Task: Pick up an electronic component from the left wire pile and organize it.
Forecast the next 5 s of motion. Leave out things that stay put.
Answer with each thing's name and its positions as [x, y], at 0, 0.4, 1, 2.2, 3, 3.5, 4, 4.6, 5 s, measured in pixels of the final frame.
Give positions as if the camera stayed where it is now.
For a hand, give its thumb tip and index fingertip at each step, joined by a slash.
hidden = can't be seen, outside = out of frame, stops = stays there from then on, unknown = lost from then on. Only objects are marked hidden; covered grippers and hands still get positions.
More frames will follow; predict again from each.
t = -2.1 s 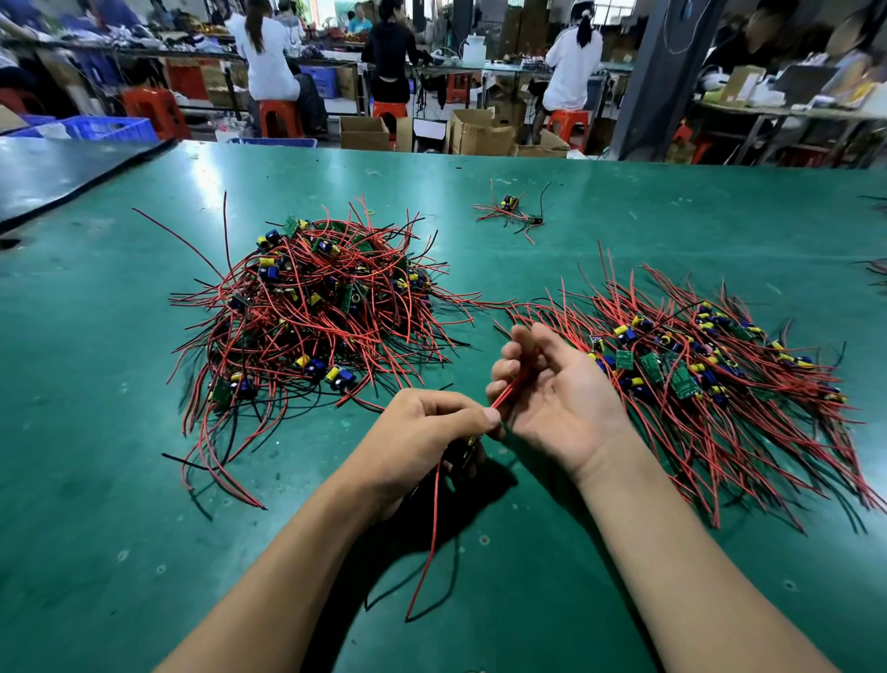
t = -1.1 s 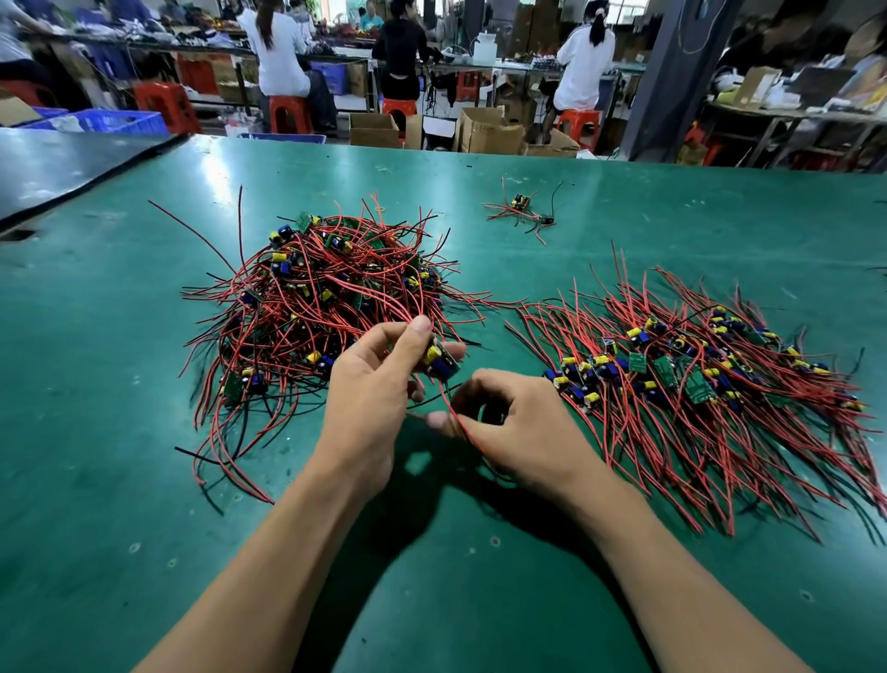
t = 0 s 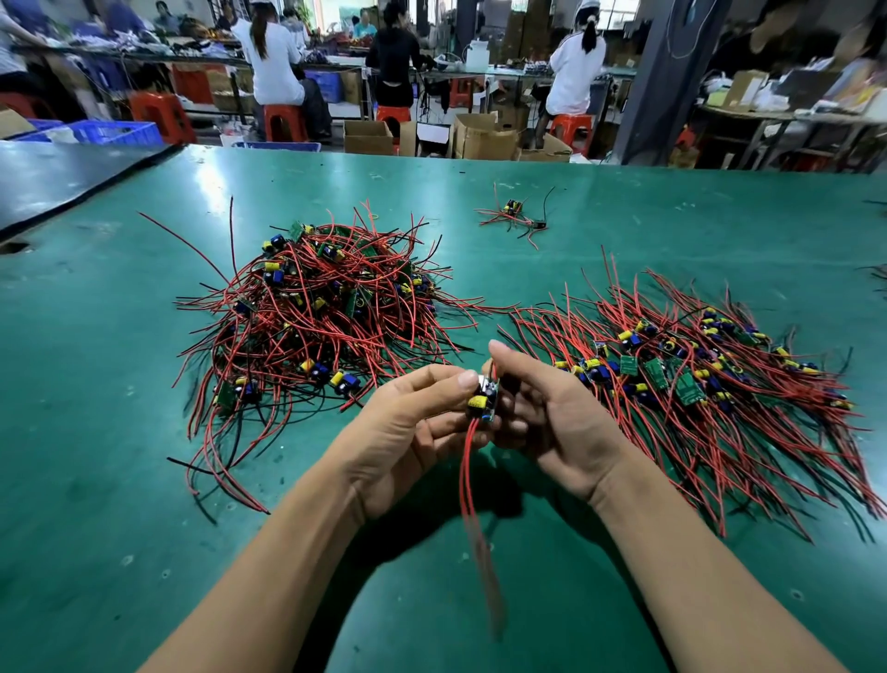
small circuit board with red wires: [484, 398] [485, 411] [464, 427] [461, 436] [460, 444] [457, 446] [459, 447] [459, 450] [463, 454]
left hand: [481, 383]/[478, 382] [481, 402]/[474, 392] [482, 404]/[479, 405] [481, 399]/[494, 416] [486, 406]/[496, 427] [486, 400]/[496, 422] [489, 404]/[497, 431] [484, 407]/[491, 434] [493, 413]/[499, 444]
right hand: [477, 351]/[475, 383] [471, 369]/[458, 375] [473, 358]/[451, 373] [461, 373]/[450, 383] [492, 350]/[486, 381] [470, 367]/[458, 373] [491, 355]/[479, 385] [475, 360]/[459, 386] [508, 352]/[501, 384]

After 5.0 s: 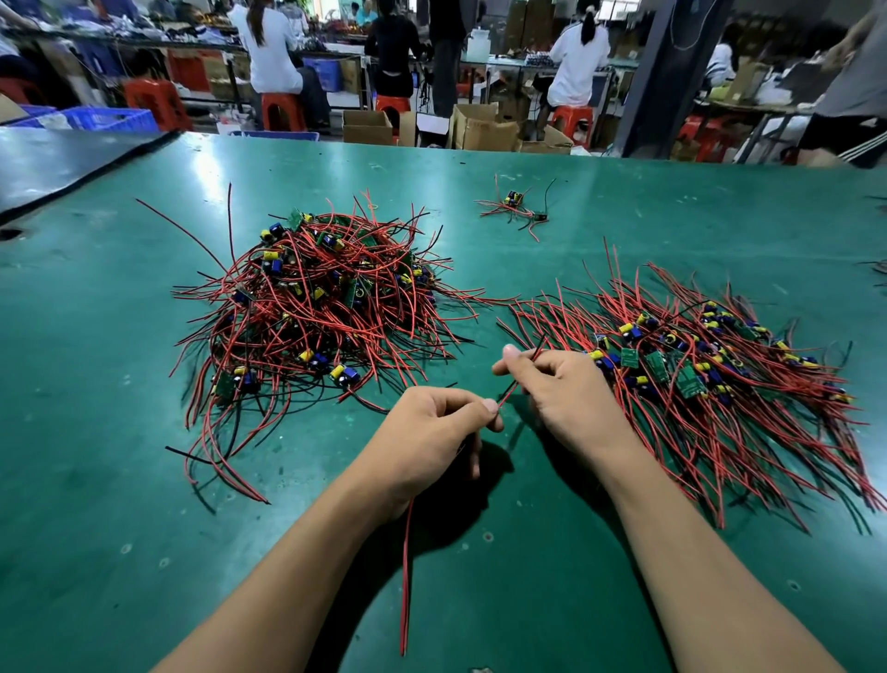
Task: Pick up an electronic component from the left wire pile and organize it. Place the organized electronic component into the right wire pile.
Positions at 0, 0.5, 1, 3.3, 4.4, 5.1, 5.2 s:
small circuit board with red wires: [345, 375] [345, 375] [345, 375] [434, 373] [474, 376] [468, 426] [474, 427]
left hand: [494, 404]/[501, 435] [502, 412]/[502, 443] [462, 351]/[501, 403] [529, 401]/[535, 369] [471, 360]/[480, 363] [488, 392]/[496, 409] [490, 395]/[499, 412]
right hand: [510, 344]/[502, 375] [545, 327]/[536, 373] [549, 301]/[512, 360] [496, 410]/[487, 390] [475, 355]/[458, 351] [477, 350]/[495, 380] [475, 353]/[495, 382]

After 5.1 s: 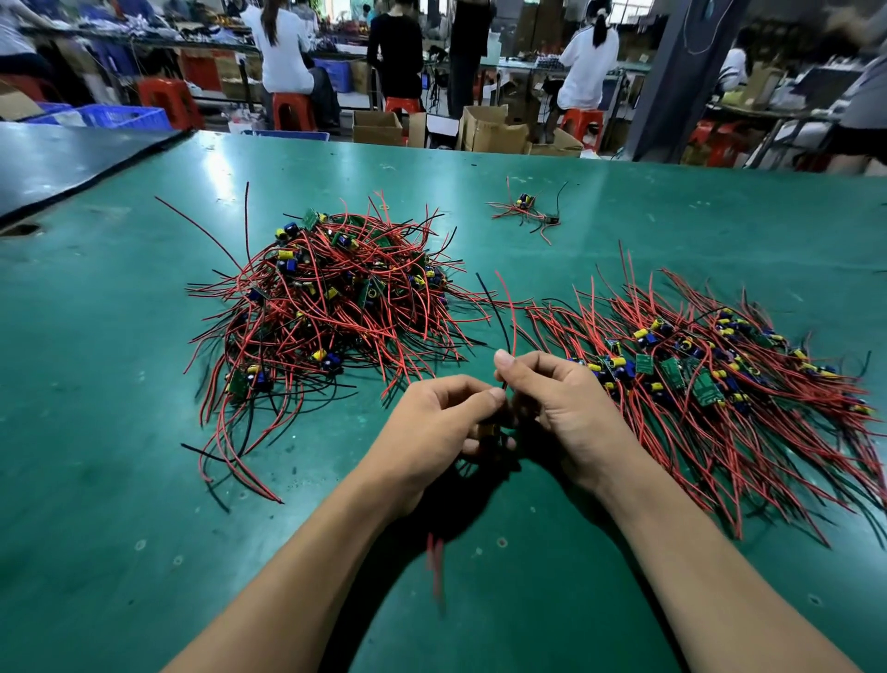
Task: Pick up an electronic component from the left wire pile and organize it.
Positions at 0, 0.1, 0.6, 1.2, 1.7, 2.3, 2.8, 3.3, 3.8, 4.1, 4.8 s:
small circuit board with red wires: [486, 432] [492, 432] [474, 440] [487, 456] [480, 449] [483, 459] [475, 449] [480, 459] [459, 368] [448, 351] [517, 369]
left hand: [503, 396]/[512, 414] [505, 399]/[514, 417] [499, 402]/[515, 422] [514, 418]/[524, 434] [503, 407]/[513, 431] [512, 419]/[515, 444] [502, 410]/[513, 435] [518, 418]/[522, 445] [439, 331]/[456, 347] [423, 326]/[437, 336] [483, 347]/[514, 373]
right hand: [494, 354]/[510, 384] [492, 357]/[510, 387] [479, 367]/[449, 387] [518, 334]/[496, 377] [496, 356]/[473, 401] [577, 324]/[535, 326] [489, 357]/[461, 395] [557, 337]/[527, 351] [477, 388]/[475, 393] [457, 373]/[497, 409] [530, 329]/[554, 381]

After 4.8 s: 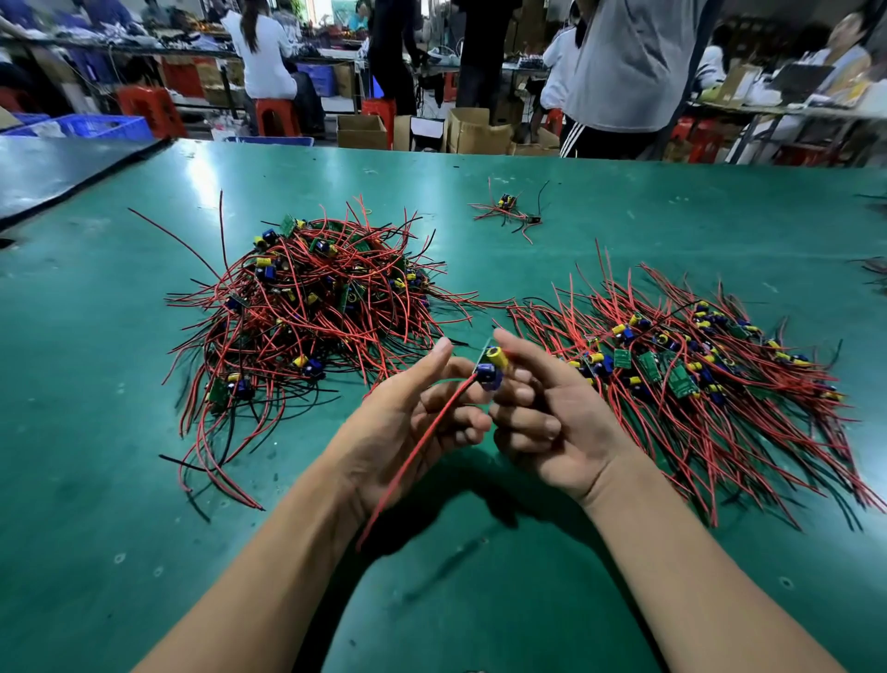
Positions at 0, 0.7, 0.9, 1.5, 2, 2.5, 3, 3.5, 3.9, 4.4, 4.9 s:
small circuit board with red wires: [492, 368] [481, 421] [486, 426] [479, 426] [468, 430] [463, 425] [471, 442] [465, 435] [470, 445] [474, 449] [446, 433]
left hand: [458, 347]/[489, 372] [487, 404]/[490, 414] [491, 408]/[496, 416] [489, 397]/[500, 405] [479, 400]/[490, 419] [484, 399]/[498, 418] [497, 405]/[504, 435] [482, 398]/[499, 412] [488, 410]/[499, 429] [498, 415]/[503, 437] [478, 406]/[484, 423]
right hand: [503, 328]/[528, 379] [489, 339]/[478, 374] [488, 343]/[480, 376] [477, 357]/[467, 374] [469, 364]/[466, 387] [472, 352]/[445, 370] [499, 333]/[469, 374] [477, 346]/[448, 383] [500, 344]/[473, 375] [526, 326]/[488, 351] [493, 338]/[460, 363]

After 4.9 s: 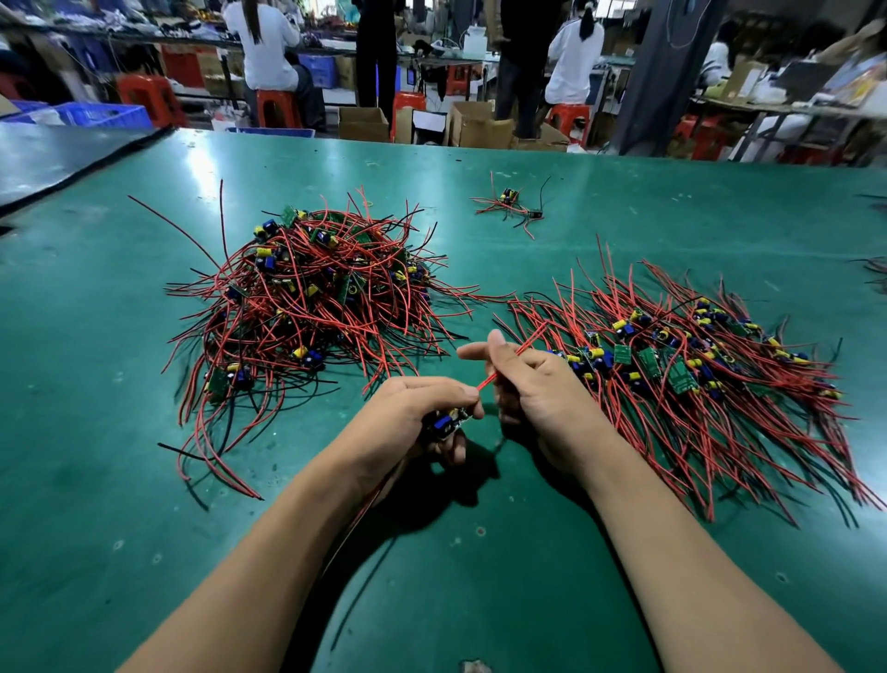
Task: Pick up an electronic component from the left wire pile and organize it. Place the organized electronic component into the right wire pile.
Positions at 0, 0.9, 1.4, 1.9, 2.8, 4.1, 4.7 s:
small circuit board with red wires: [445, 423] [450, 412] [473, 392] [564, 347] hidden hidden hidden
left hand: [477, 397]/[483, 414] [461, 371]/[477, 397] [435, 335]/[473, 358] [437, 366]/[447, 371] [393, 354]/[405, 375] [418, 349]/[426, 338] [403, 313]/[439, 324]
right hand: [493, 329]/[460, 354] [560, 304]/[489, 345] [456, 357]/[460, 349] [539, 340]/[571, 314] [488, 377]/[490, 372] [533, 302]/[494, 318] [529, 308]/[479, 328]

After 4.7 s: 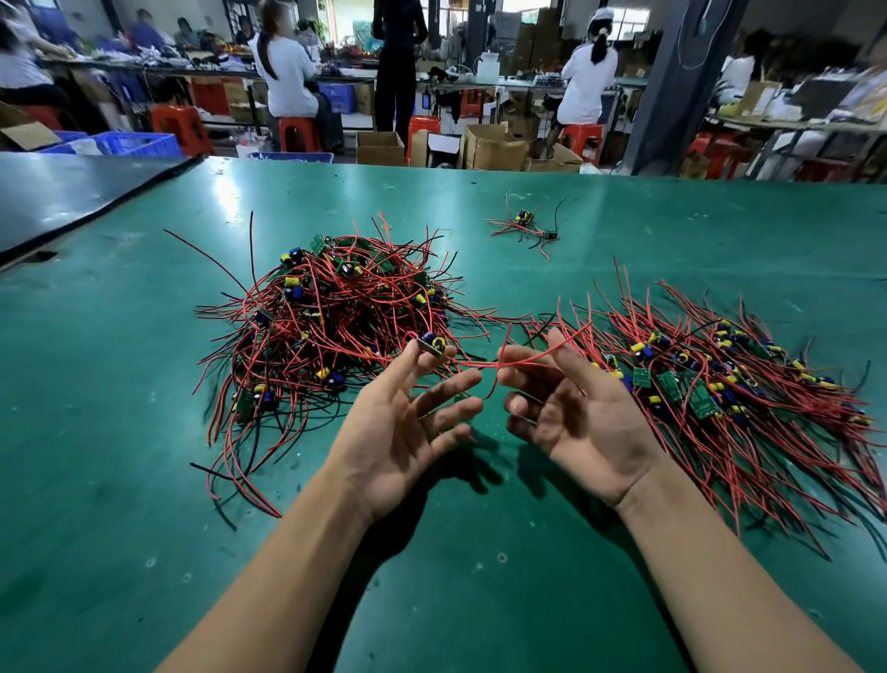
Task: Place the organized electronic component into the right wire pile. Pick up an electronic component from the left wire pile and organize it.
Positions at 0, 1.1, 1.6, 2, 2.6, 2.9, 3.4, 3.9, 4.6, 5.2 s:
small circuit board with red wires: [432, 343] [465, 343] [457, 382] [478, 409] [487, 426] [486, 435] [479, 447] [478, 446] [482, 453] [476, 457]
left hand: [425, 340]/[459, 351] [454, 368]/[476, 334] [466, 383]/[448, 388] [488, 422]/[461, 407] [487, 430]/[485, 420] [489, 419]/[498, 423] [485, 424]/[506, 429] [489, 424]/[502, 434] [493, 423]/[505, 445] [502, 430]/[508, 449]
right hand: [548, 336]/[499, 355] [458, 414]/[451, 399] [482, 394]/[464, 379] [477, 387]/[463, 383] [477, 398]/[469, 396] [478, 405]/[467, 398] [476, 394]/[456, 408] [508, 361]/[487, 387] [480, 378]/[449, 415] [534, 347]/[504, 374]

